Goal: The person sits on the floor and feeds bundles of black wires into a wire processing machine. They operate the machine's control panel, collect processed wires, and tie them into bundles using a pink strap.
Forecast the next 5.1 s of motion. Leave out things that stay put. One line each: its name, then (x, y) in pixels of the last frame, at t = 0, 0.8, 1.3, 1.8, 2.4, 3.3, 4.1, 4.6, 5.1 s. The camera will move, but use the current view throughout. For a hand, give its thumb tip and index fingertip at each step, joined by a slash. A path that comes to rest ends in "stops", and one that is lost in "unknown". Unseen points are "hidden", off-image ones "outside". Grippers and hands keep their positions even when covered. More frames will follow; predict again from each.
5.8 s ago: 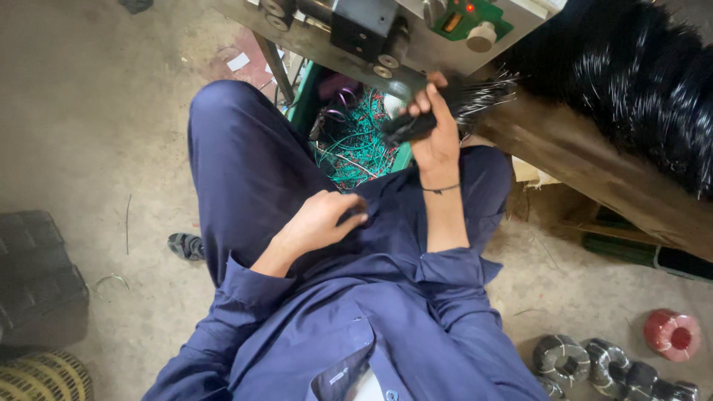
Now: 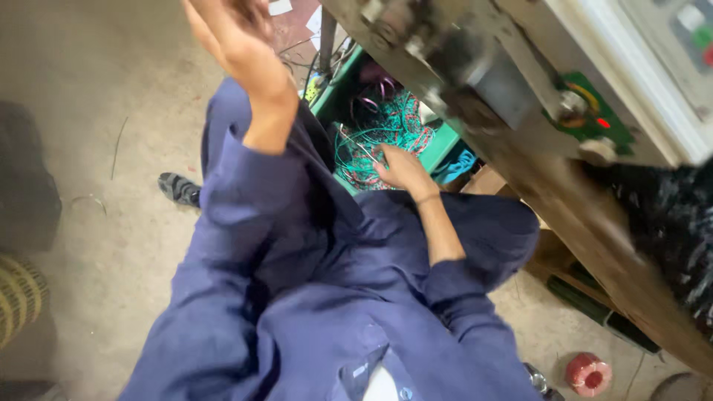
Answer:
pink strap: (373, 98) (338, 81) (392, 199) (363, 293) (434, 378) (383, 313) (383, 313) outside outside
flat metal blade: hidden hidden hidden hidden hidden hidden outside (694, 142) (699, 143)
left hand: outside outside (345, 97)/(359, 104) (366, 299)/(361, 293) (394, 311)/(411, 309) (344, 169)/(354, 162) (320, 111)/(344, 118) outside outside/(648, 236)
right hand: (372, 163)/(375, 146) (311, 79)/(314, 72) (409, 213)/(405, 195) (501, 393)/(483, 377) outside (544, 130)/(550, 119) outside outside outside

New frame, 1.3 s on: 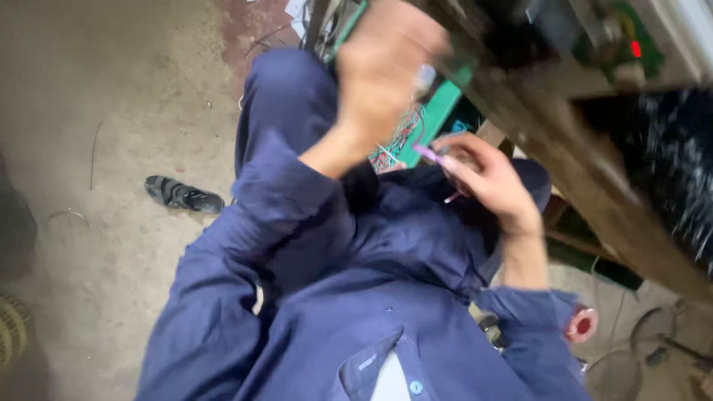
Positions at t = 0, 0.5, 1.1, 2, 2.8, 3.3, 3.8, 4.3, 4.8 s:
pink strap: (430, 155) (436, 234) (524, 294) (391, 292) (391, 292) outside outside outside outside
flat metal blade: hidden hidden hidden hidden outside (665, 82) stops
left hand: (425, 32)/(429, 44) (431, 244)/(421, 243) (453, 255)/(471, 250) (415, 111)/(413, 110) (382, 59)/(394, 70) outside outside/(659, 161) outside/(661, 160) outside/(658, 157)
right hand: (446, 167)/(439, 152) (554, 318)/(534, 307) (568, 341)/(542, 334) (585, 61)/(592, 49) outside (693, 89)/(693, 88) outside outside outside

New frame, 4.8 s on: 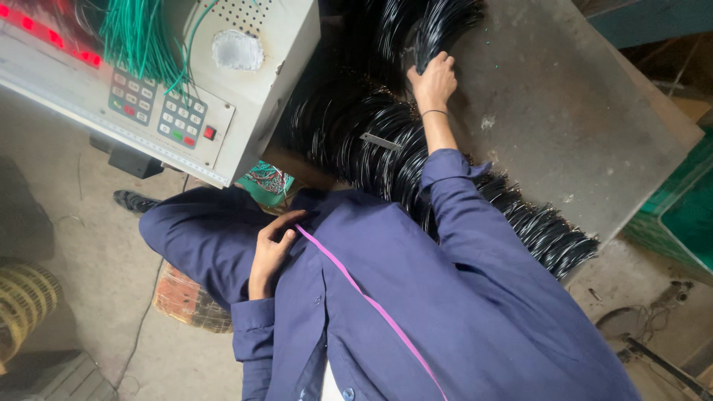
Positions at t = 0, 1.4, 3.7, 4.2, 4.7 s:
pink strap: (362, 292) (344, 310) stops
bundle of black wires: (441, 33) (481, 24) hidden (191, 85) (197, 32)
left hand: (297, 232)/(300, 214) (172, 241)/(194, 220) unknown
right hand: (407, 59)/(438, 51) (479, 61)/(488, 65) unknown

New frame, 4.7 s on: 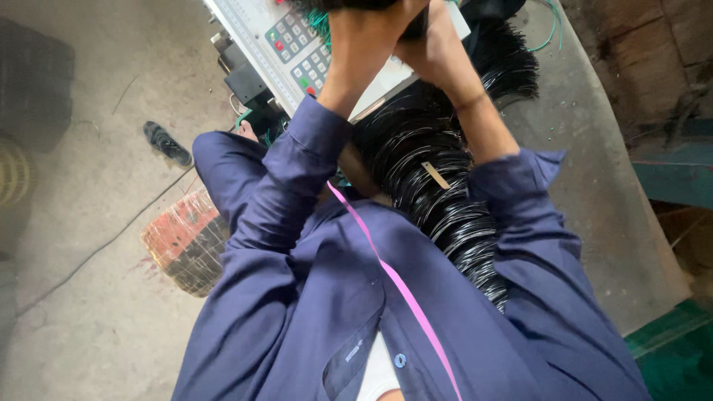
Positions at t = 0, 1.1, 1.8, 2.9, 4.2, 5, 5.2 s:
bundle of black wires: (396, 11) hidden (348, 35) (399, 10) (424, 13) (356, 52) (340, 55)
left hand: (420, 8)/outside (455, 171)/(455, 146) (389, 40)/(408, 18) (419, 3)/(416, 1) (420, 1)/outside (425, 51)/(414, 30) (412, 46)/(402, 58)

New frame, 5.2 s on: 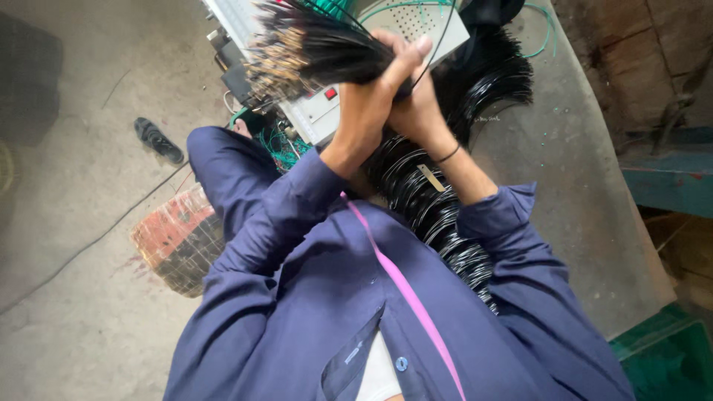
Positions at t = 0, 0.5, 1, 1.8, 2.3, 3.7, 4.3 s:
pink strap: (399, 278) (399, 278) (399, 217) (358, 200) hidden (404, 179) (406, 179)
bundle of black wires: hidden (199, 310) (214, 258) (353, 239) (441, 154) (420, 156) (425, 156)
left hand: (412, 49)/(402, 61) (200, 148)/(234, 136) (269, 236)/(271, 228) (338, 209)/(331, 200) (432, 165)/(429, 143) (405, 177)/(404, 174) (408, 184)/(406, 181)
right hand: (370, 87)/(377, 46) (256, 210)/(255, 205) (388, 261)/(395, 270) (399, 195)/(382, 194) (421, 182)/(409, 175) (428, 185)/(424, 172) (417, 180)/(414, 172)

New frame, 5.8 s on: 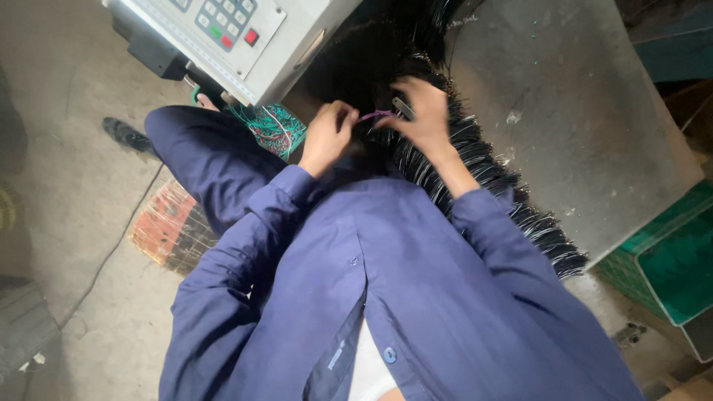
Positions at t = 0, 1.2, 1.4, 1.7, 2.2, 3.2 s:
pink strap: (373, 115) (340, 123) (382, 125) (378, 113) (343, 97) (366, 111)
bundle of black wires: (368, 95) (509, 47) (649, 25) outside stops
bundle of black wires: (440, 17) (440, 17) (440, 17) (440, 17) outside outside
left hand: (360, 110)/(355, 114) (339, 127)/(342, 136) (395, 137)/(400, 145) (476, 272)/(499, 232) (441, 263)/(464, 222) (448, 278)/(470, 241)
right hand: (380, 124)/(395, 89) (498, 103)/(517, 92) (555, 77)/(610, 63) outside/(475, 11) outside (463, 30)/(484, 12)

